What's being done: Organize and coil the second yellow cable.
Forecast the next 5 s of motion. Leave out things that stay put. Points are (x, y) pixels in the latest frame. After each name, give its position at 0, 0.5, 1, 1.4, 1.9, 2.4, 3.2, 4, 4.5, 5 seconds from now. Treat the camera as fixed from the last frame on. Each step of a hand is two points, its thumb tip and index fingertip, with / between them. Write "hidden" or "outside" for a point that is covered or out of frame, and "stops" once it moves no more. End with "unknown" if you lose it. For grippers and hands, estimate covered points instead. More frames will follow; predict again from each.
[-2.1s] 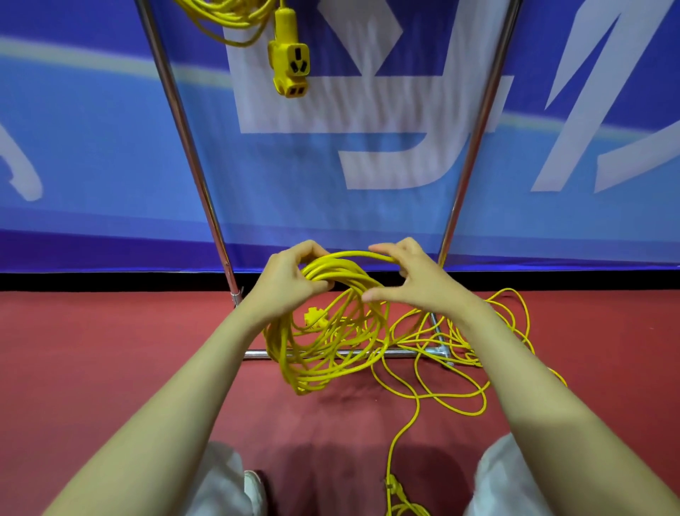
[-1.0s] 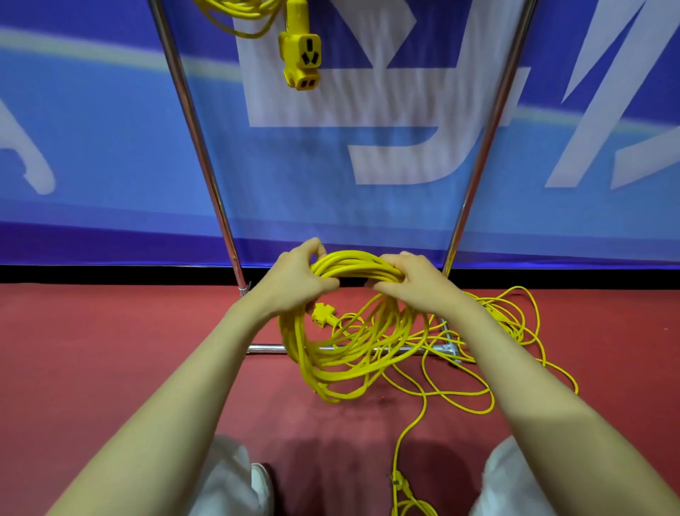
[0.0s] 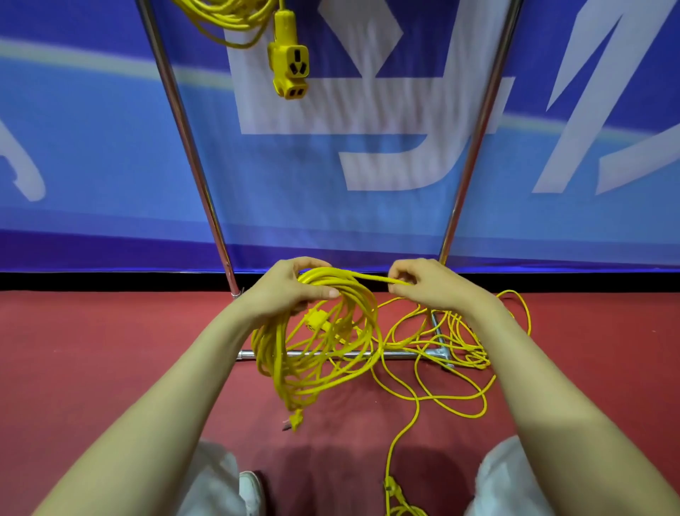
yellow extension cable: (317, 336) (317, 318) (341, 323) (323, 305) (329, 331) (341, 332) (313, 332) (323, 340) (325, 338) (325, 343)
left hand: (338, 293)/(333, 271) (337, 287)/(316, 261) (352, 288)/(334, 266) (323, 261)/(305, 251) (334, 309)/(330, 294) (347, 308)/(347, 249) (317, 295)/(316, 252) (327, 296)/(333, 276) (323, 292)/(328, 271) (330, 299)/(338, 276)
right hand: (388, 289)/(392, 289) (396, 227)/(390, 238) (387, 225)/(361, 246) (358, 298)/(354, 302) (388, 237)/(378, 232) (364, 266)/(353, 263) (382, 248)/(376, 246) (361, 299)/(367, 288) (369, 267)/(355, 262) (345, 308)/(347, 255)

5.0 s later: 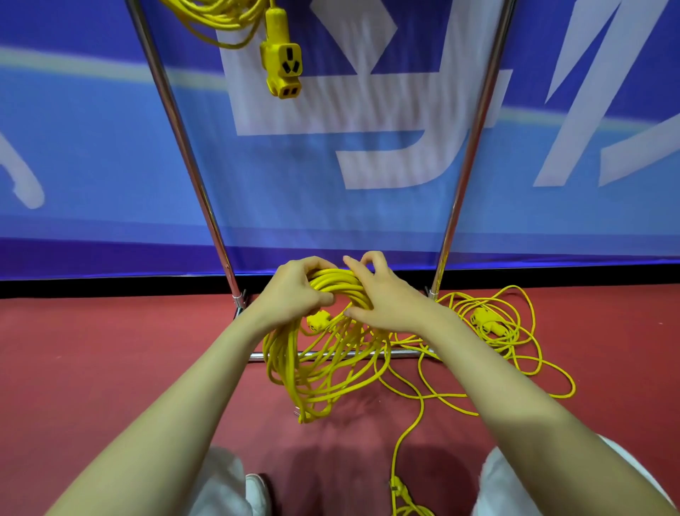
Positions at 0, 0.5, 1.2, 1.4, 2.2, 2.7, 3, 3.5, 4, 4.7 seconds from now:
yellow extension cable: (325, 345) (330, 347) (350, 350) (355, 345) (359, 351) (341, 345) (330, 341) (314, 320) (326, 324) (309, 311)
left hand: (329, 300)/(337, 276) (332, 301)/(344, 276) (336, 304)/(319, 294) (343, 304)/(325, 294) (339, 308)/(337, 298) (325, 302)/(318, 295) (315, 299)/(310, 292) (305, 266)/(296, 273) (346, 308)/(341, 289) (314, 268)/(307, 270)
right hand: (345, 309)/(346, 255) (352, 305)/(363, 306) (356, 302)/(370, 304) (350, 312)/(362, 295) (357, 280)/(368, 281) (375, 286)/(400, 300) (379, 270)/(408, 280) (389, 269)/(391, 278) (362, 243)/(359, 252) (335, 301)/(336, 308)

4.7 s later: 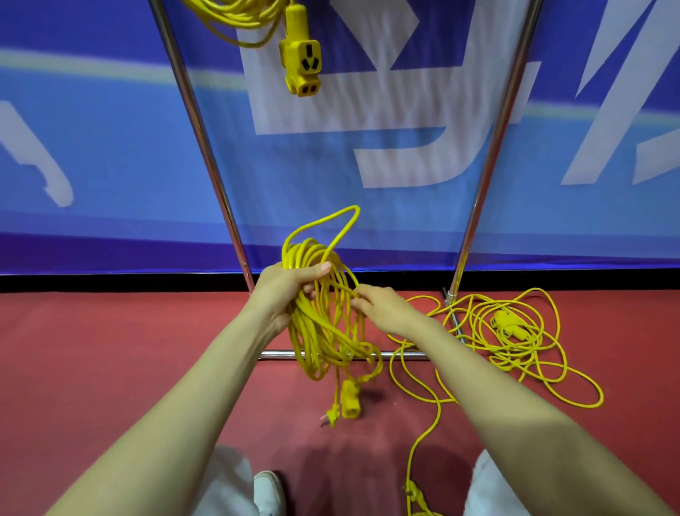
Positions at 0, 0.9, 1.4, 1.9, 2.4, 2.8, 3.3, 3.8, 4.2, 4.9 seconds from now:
yellow extension cable: (325, 311) (326, 371) (347, 397) (337, 373) (313, 310) (313, 304) (337, 315) (325, 312) (335, 318) (340, 317)
left hand: (331, 268)/(324, 269) (346, 333)/(328, 347) (345, 366)/(340, 375) (349, 332)/(338, 346) (297, 238)/(305, 252) (285, 229)/(301, 242) (336, 262)/(332, 269) (339, 258)/(325, 267) (344, 266)/(337, 268) (338, 263)/(337, 265)

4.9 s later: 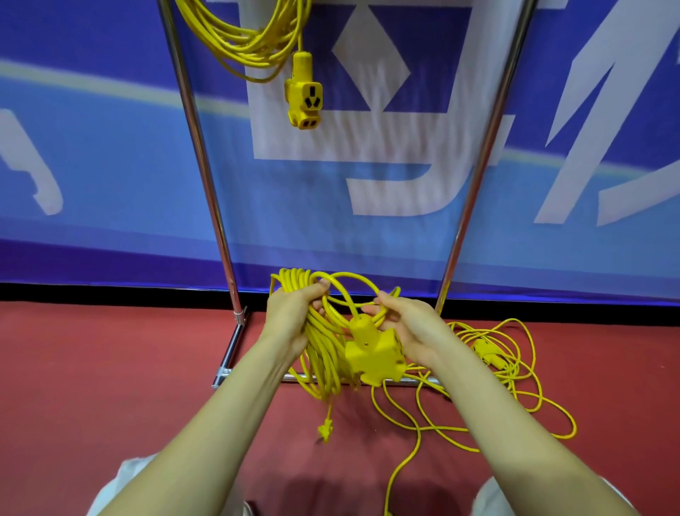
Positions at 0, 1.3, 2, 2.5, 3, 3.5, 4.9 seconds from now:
yellow extension cable: (327, 336) (331, 326) (327, 334) (350, 357) (358, 352) (346, 354) (338, 372)
left hand: (329, 284)/(327, 286) (346, 287)/(334, 292) (347, 296)/(331, 299) (364, 331)/(356, 320) (387, 333)/(372, 321) (375, 333)/(357, 320) (349, 338)/(343, 335)
right hand: (376, 292)/(369, 301) (376, 286)/(373, 293) (362, 343)/(356, 332) (392, 279)/(389, 283) (390, 266)/(384, 269) (401, 290)/(388, 272) (406, 260)/(407, 260)

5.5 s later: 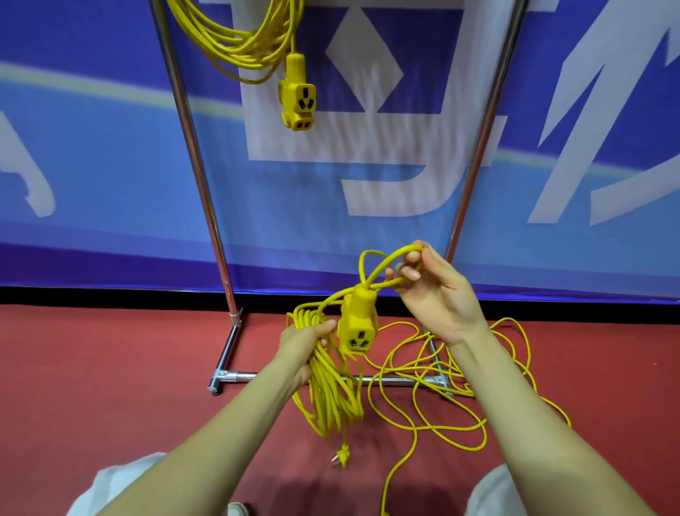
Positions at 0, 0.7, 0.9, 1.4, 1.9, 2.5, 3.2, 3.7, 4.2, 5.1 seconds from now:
yellow extension cable: (329, 372) (303, 332) (307, 342) (306, 322) (284, 289) (296, 333) (284, 305) (274, 297) (276, 310) (304, 330)
left hand: (337, 325)/(329, 327) (323, 289)/(306, 293) (333, 304)/(317, 305) (301, 262)/(294, 278) (256, 230)/(256, 250) (300, 281)/(280, 291) (257, 243)/(263, 255) (243, 234)/(243, 252) (258, 243)/(259, 262) (315, 262)/(308, 278)
right hand: (422, 251)/(414, 249) (371, 354)/(363, 341) (356, 304)/(351, 299) (394, 286)/(386, 287) (392, 328)/(394, 322) (409, 298)/(407, 303) (393, 316)/(389, 319) (370, 367)/(364, 364) (344, 351)/(318, 347) (330, 321)/(327, 307)

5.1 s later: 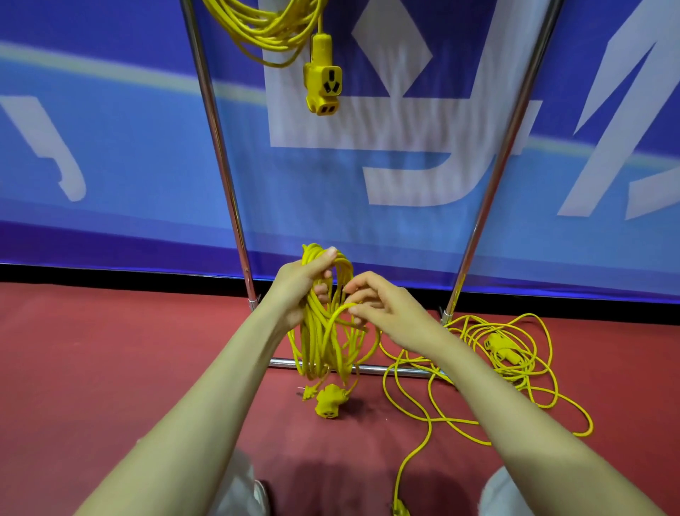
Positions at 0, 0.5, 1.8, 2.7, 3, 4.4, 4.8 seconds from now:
yellow extension cable: (325, 317) (320, 323) (335, 339) (349, 321) (354, 336) (364, 369) (341, 334)
left hand: (337, 249)/(329, 265) (351, 266)/(341, 284) (366, 302)/(345, 305) (334, 314)/(325, 301) (331, 272)/(310, 275) (377, 337)/(370, 296) (356, 284)/(336, 274)
right hand: (351, 309)/(348, 295) (356, 304)/(351, 296) (390, 279)/(387, 274) (379, 314)/(406, 231) (383, 317)/(376, 286) (375, 335)/(370, 289) (385, 313)/(404, 305)

